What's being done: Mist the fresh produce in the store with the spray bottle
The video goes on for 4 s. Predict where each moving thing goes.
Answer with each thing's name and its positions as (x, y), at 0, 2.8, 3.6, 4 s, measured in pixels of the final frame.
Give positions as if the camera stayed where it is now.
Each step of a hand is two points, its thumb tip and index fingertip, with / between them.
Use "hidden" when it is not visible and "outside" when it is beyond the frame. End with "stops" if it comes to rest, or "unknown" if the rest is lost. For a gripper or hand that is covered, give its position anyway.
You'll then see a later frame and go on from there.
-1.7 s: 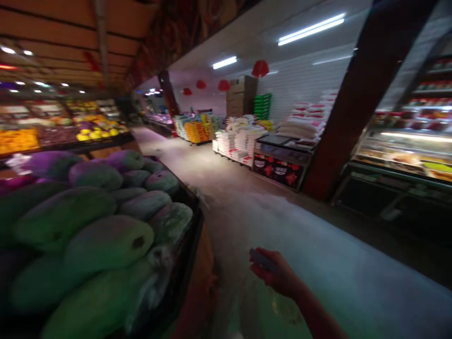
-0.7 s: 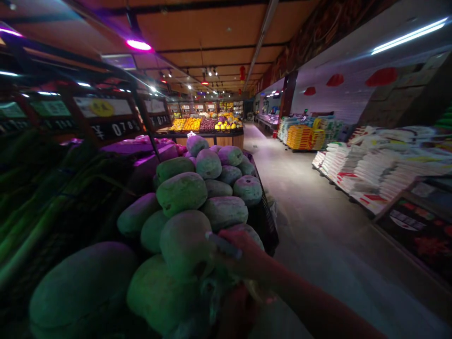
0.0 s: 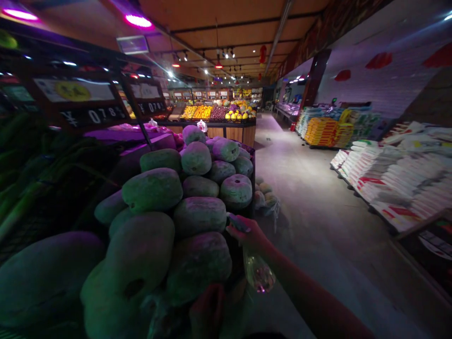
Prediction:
clear plastic spray bottle: (255, 262) (243, 164) (260, 211) (261, 195)
left hand: (220, 289)/(221, 292) (252, 170)/(236, 175) (262, 215)/(250, 221) (274, 202)/(255, 208)
right hand: (226, 234)/(230, 235) (235, 147)/(228, 153) (250, 200)/(243, 204) (252, 181)/(242, 189)

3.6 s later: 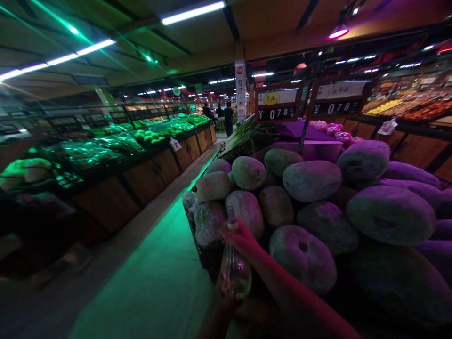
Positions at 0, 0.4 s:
clear plastic spray bottle: (234, 264) (258, 269)
left hand: (236, 273)/(237, 260) (252, 298)/(253, 268)
right hand: (221, 229)/(227, 228) (254, 233)/(256, 231)

